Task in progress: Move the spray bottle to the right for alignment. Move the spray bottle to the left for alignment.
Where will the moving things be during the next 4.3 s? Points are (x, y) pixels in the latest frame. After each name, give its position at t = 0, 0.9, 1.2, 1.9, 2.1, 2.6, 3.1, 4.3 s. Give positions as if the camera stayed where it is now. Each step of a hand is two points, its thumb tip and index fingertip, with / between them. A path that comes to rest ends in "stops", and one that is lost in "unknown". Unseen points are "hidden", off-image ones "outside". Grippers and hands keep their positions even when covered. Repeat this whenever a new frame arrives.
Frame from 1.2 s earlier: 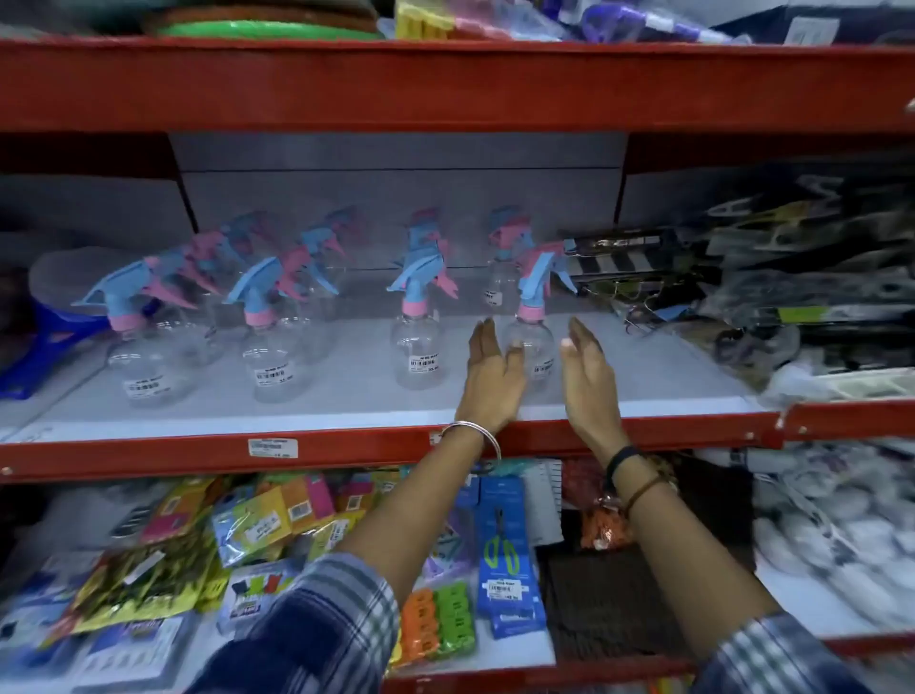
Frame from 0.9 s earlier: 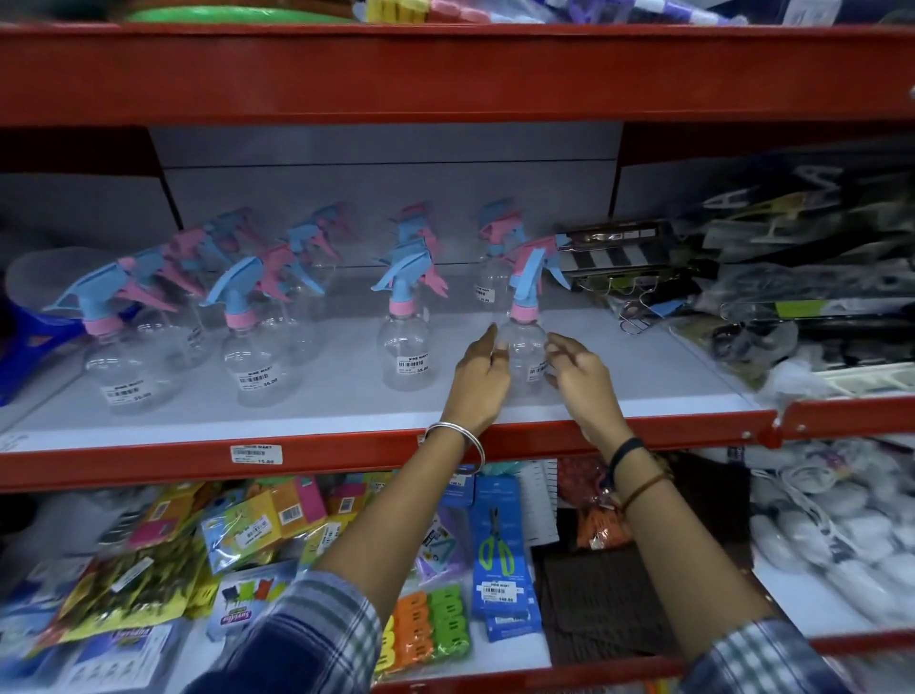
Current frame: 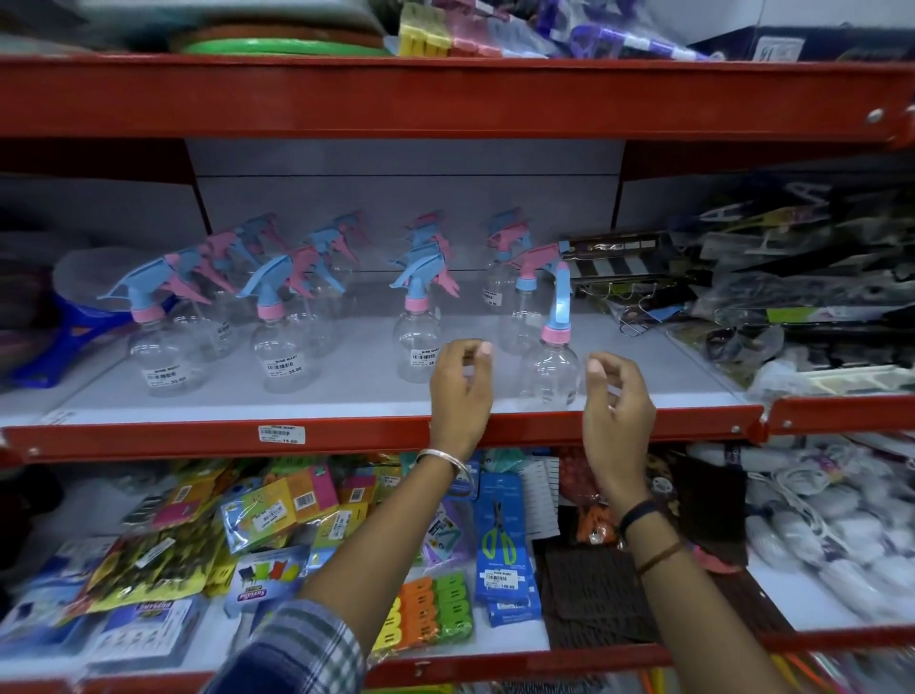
clear spray bottle with blue and pink trigger: (417, 321) (416, 336) (416, 352) stops
clear spray bottle with blue and pink trigger: (276, 328) (276, 328) (276, 328) (276, 328) (270, 328) (238, 355) (154, 359) (154, 359)
clear spray bottle with blue and pink trigger: (156, 331) (156, 331) (156, 331) (156, 331) (156, 331) (156, 331) (156, 331) (111, 360)
left hand: (487, 345)/(490, 347) (363, 307)/(397, 325) (364, 328)/(400, 338) (211, 307)/(261, 319) (198, 301)/(257, 314) (162, 332)/(250, 342) (13, 327)/(75, 326) outside/(46, 358)
right hand: (595, 364)/(588, 356) (453, 308)/(437, 329) (452, 329)/(437, 346) (285, 326)/(297, 326) (266, 305)/(286, 315) (254, 332)/(278, 360) (96, 358)/(129, 350) (77, 322)/(142, 333)

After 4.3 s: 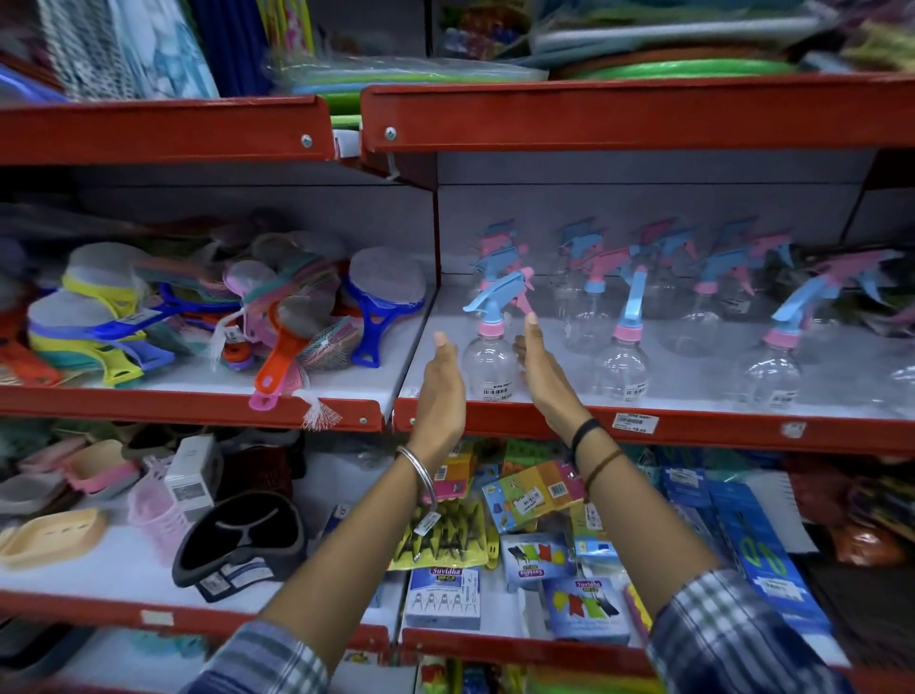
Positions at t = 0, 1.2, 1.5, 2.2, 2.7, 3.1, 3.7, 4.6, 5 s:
clear spray bottle with blue and pink trigger: (906, 372) (906, 372) (906, 372) (906, 372) (906, 372) (906, 372) (906, 372) (912, 357) outside
clear spray bottle with blue and pink trigger: (776, 355) (776, 355) (776, 355) (776, 355) (776, 355) (776, 355) (778, 354) (799, 355) (799, 355)
left hand: (442, 330)/(454, 340) (535, 361)/(539, 338) (628, 376)/(610, 365) (609, 332)/(599, 346) (615, 339)/(610, 338) (808, 346)/(762, 348) (808, 334)/(758, 345) outside outside/(904, 347)
right hand: (529, 310)/(514, 323) (651, 356)/(614, 339) (685, 322)/(641, 338) (718, 339)/(647, 358) (753, 356)/(682, 360) (881, 344)/(824, 337) (907, 345)/(791, 354) outside outside

